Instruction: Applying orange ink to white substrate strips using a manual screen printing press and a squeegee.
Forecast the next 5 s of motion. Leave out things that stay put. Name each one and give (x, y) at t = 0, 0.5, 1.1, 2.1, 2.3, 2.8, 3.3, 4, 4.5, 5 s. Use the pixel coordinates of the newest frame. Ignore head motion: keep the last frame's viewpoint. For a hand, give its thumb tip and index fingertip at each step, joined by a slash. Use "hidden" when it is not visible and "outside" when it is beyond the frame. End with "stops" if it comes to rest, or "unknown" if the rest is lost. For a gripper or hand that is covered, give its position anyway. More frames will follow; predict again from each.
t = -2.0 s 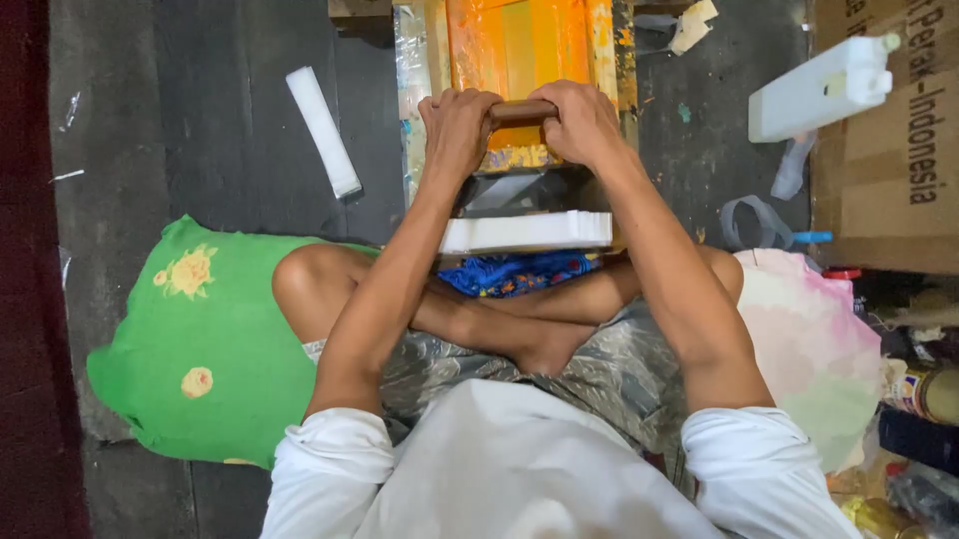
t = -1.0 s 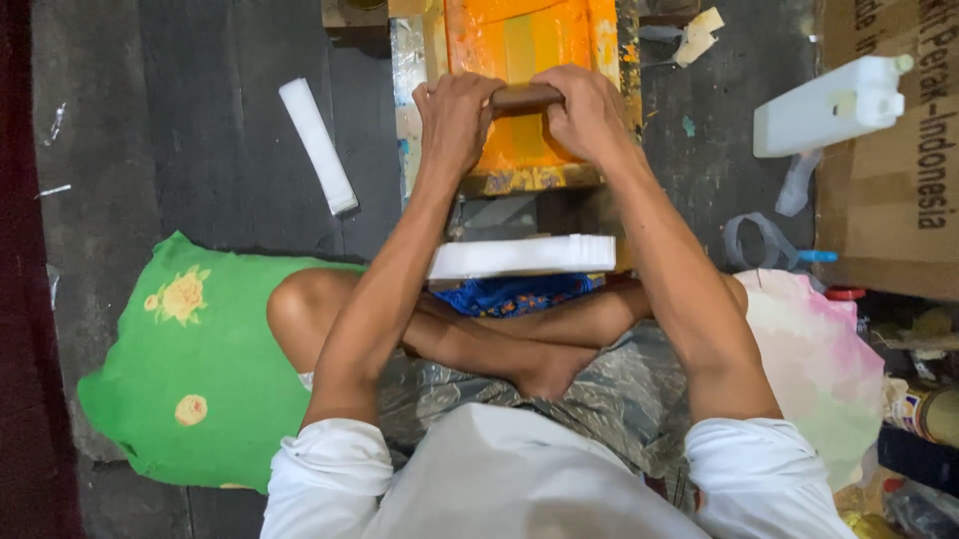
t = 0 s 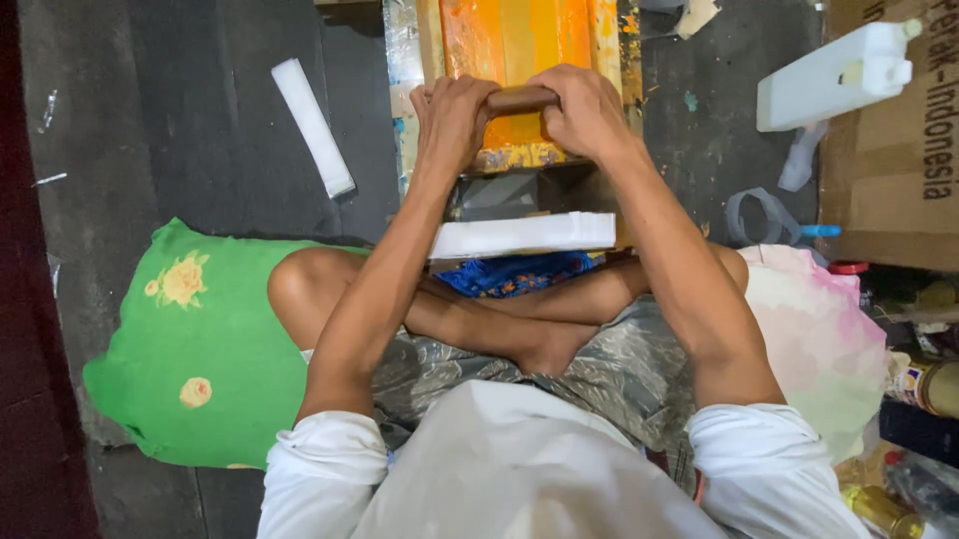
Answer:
brown wooden squeegee: (518, 100) (546, 118) (613, 85) stops
left hand: (484, 96)/(501, 93) (502, 150)/(496, 106) (550, 168)/(553, 134) (716, 208)/(719, 168) (671, 173)/(683, 164) (711, 174)/(722, 175) (708, 184)/(721, 163) (702, 182)/(716, 162) (744, 207)/(759, 187) (623, 150)/(637, 127)
right hand: (555, 106)/(531, 90) (542, 129)/(559, 127) (658, 140)/(673, 111) (799, 196)/(778, 158) (779, 175)/(760, 161) (824, 214)/(782, 202) (811, 222)/(783, 200) (800, 219)/(772, 200) (832, 250)/(811, 226) (763, 204)/(749, 184)

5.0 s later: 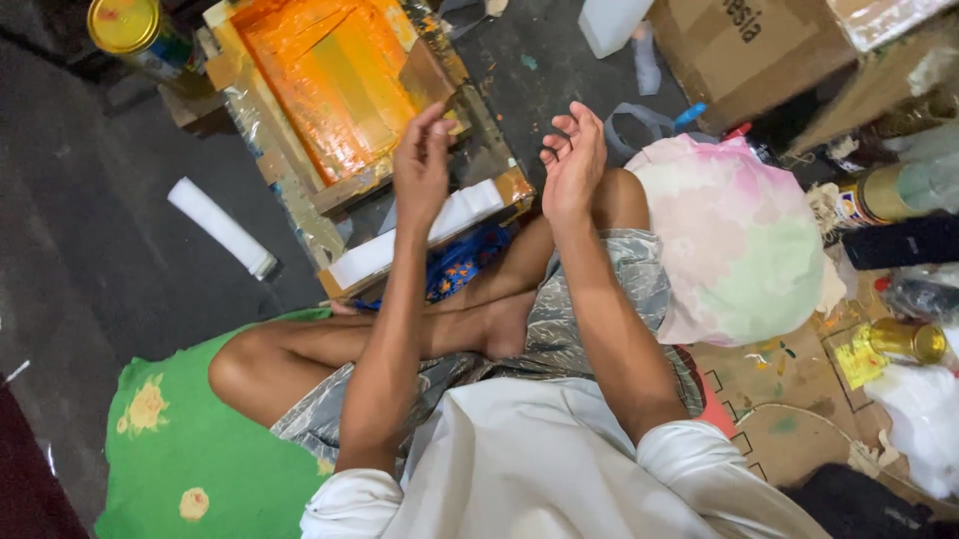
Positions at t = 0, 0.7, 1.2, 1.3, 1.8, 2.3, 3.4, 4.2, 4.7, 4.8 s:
brown wooden squeegee: (427, 79) (427, 79) (427, 79) (427, 79) (428, 79) (329, 41) (379, 138) (364, 116) (313, 30) (322, 45)
left hand: (438, 125)/(441, 103) (418, 120)/(421, 98) (403, 117)/(407, 96) (392, 116)/(396, 99) (317, 129)/(319, 110) (297, 76)/(278, 43) (356, 159)/(358, 154) (346, 143)/(340, 134) (291, 52)/(286, 43) (294, 65)/(293, 51)
right hand: (587, 116)/(573, 107) (550, 108)/(530, 119) (511, 104)/(520, 91) (490, 93)/(508, 79) (429, 86)/(437, 86) (336, 40)/(324, 27) (387, 143)/(380, 117) (381, 120)/(366, 80) (325, 20)/(320, 3) (327, 31)/(327, 19)

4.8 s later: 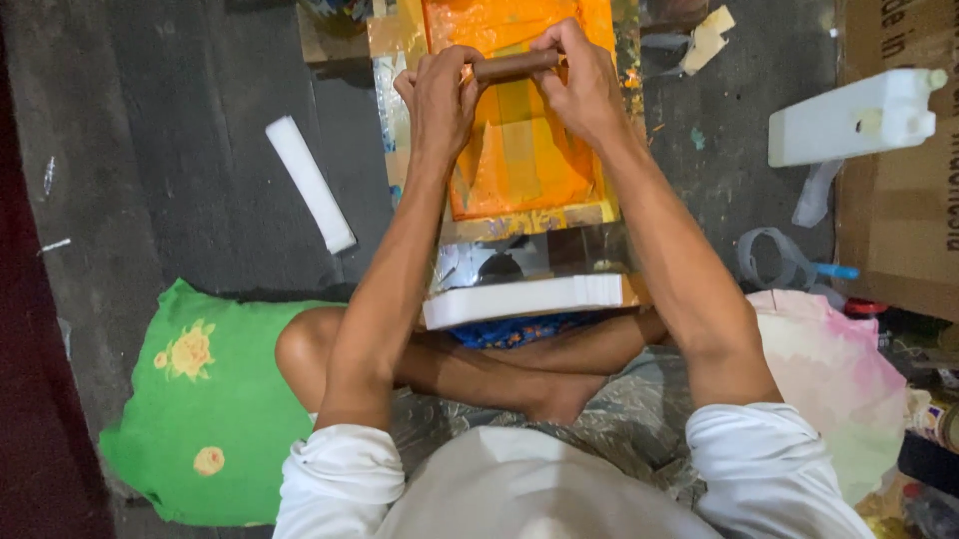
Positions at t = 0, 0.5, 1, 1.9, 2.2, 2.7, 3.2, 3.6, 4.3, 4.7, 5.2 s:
brown wooden squeegee: (514, 67) (526, 205) (529, 215) (509, 52) (514, 119) (524, 203) (522, 172) (508, 65) (518, 155) (524, 195) (611, 148)
left hand: (473, 75)/(481, 64) (478, 200)/(495, 195) (491, 217)/(491, 203) (464, 65)/(478, 47) (463, 126)/(482, 111) (486, 206)/(490, 204) (487, 193)/(487, 170) (471, 92)/(464, 94) (465, 166)/(485, 150) (488, 205)/(490, 202) (503, 212)/(466, 160)
right hand: (531, 62)/(539, 53) (547, 196)/(550, 182) (550, 215)/(552, 195) (535, 52)/(532, 35) (544, 117)/(536, 102) (552, 211)/(548, 194) (545, 184)/(548, 140) (536, 73)/(537, 33) (553, 163)/(546, 139) (555, 206)/(543, 175) (613, 154)/(621, 175)

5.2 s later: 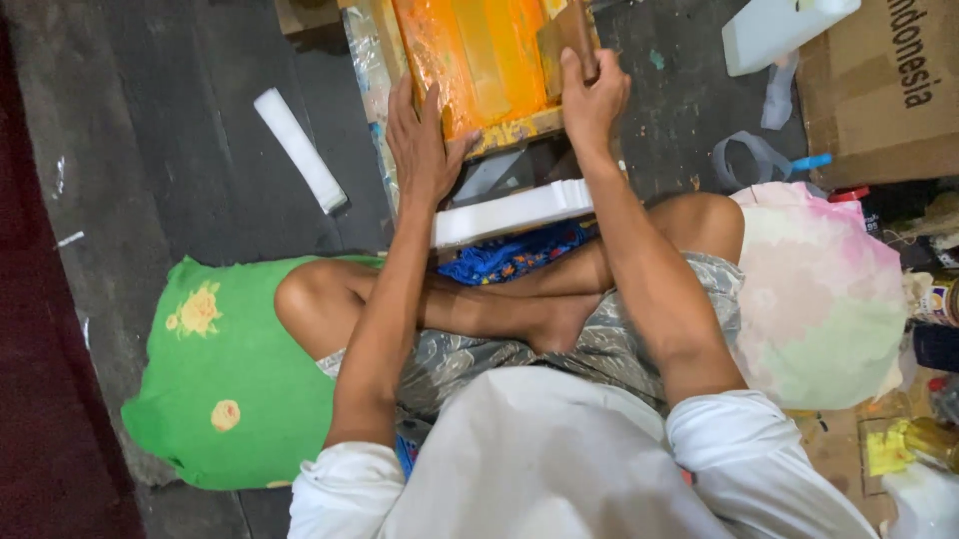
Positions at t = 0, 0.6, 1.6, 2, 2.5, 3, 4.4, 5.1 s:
wooden printing screen with orange ink: (479, 42) (479, 42) (479, 12) (466, 61) (482, 65) stops
translucent white strip: hidden hidden (481, 111) (478, 92) (243, 89) (279, 143) hidden hidden
left hand: (477, 126)/(435, 80) (444, 166)/(402, 127) (394, 71)/(359, 27) (450, 159)/(409, 124) (273, 146)/(272, 145) (264, 142)/(274, 158) (414, 161)/(421, 164) (471, 199)/(464, 190)
right hand: (570, 49)/(582, 73) (572, 115)/(578, 108) (522, 155)/(514, 152) (539, 54)/(541, 45) (296, 120)/(264, 111) (333, 182)/(313, 185) (493, 145)/(475, 122) (522, 188)/(524, 175)

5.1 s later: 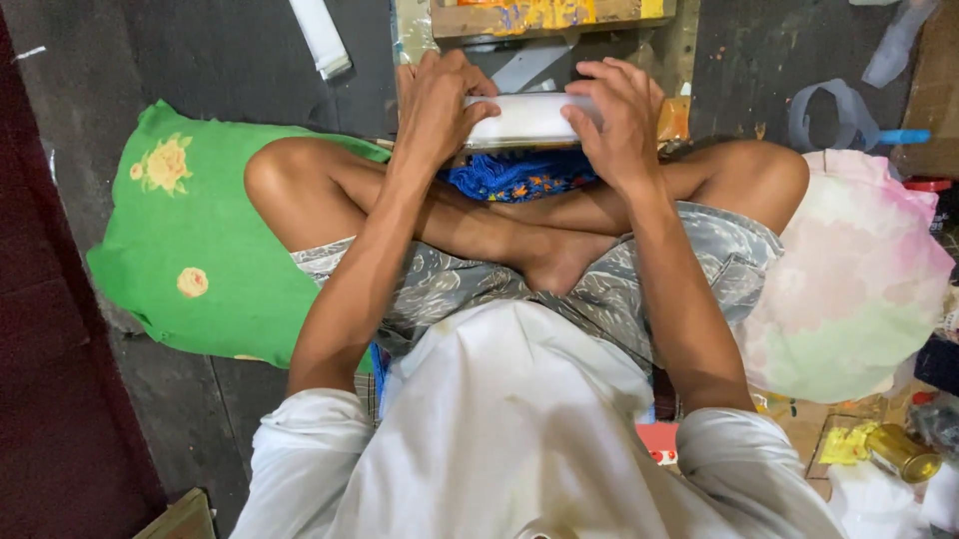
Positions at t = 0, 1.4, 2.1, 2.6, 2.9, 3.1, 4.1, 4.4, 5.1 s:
wooden printing screen with orange ink: (551, 9) (551, 9) (551, 9) (551, 9) (551, 9) outside outside outside outside
translucent white strip: (527, 114) (577, 62) (591, 30) (610, 77) (607, 74) outside outside outside (547, 8)
left hand: (498, 108)/(492, 94) (581, 75)/(577, 85) (485, 26)/(488, 38) (464, 39)/outside (461, 21)/outside outside outside outside outside
right hand: (564, 106)/(569, 90) (615, 50)/(595, 25) (629, 16)/(603, 45) (722, 61)/(716, 36) (686, 99)/(688, 88) (633, 39)/(634, 39) (551, 66)/(543, 31) (553, 67)/(542, 31) (614, 105)/(611, 73)

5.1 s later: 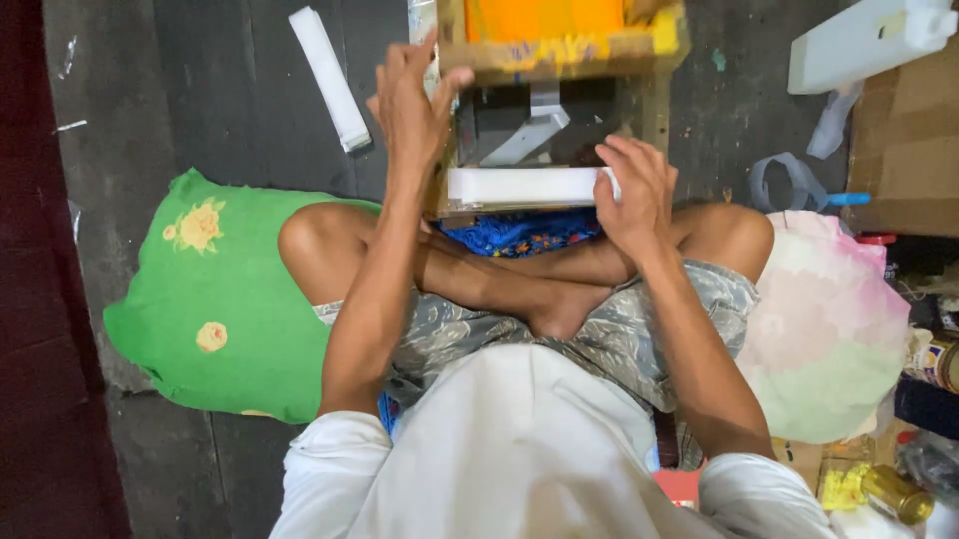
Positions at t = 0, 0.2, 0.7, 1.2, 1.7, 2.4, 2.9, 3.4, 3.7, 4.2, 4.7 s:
brown wooden squeegee: (647, 7) (647, 7) outside outside outside (577, 61) outside outside outside (570, 78) outside
wooden printing screen with orange ink: (557, 27) (548, 15) outside stops
left hand: (468, 75)/(431, 28) (475, 112)/(445, 71) (480, 48)/(462, 24) outside (497, 16)/outside (515, 75)/(515, 53) (506, 9)/outside outside (494, 27)/(513, 3) (511, 81)/(513, 67) (510, 45)/outside
right hand: (604, 174)/(599, 149) (579, 210)/(584, 161) (637, 51)/(682, 10) outside (552, 8)/outside (562, 72)/(578, 16) outside outside (564, 12)/outside (571, 83)/(579, 38) (572, 34)/outside

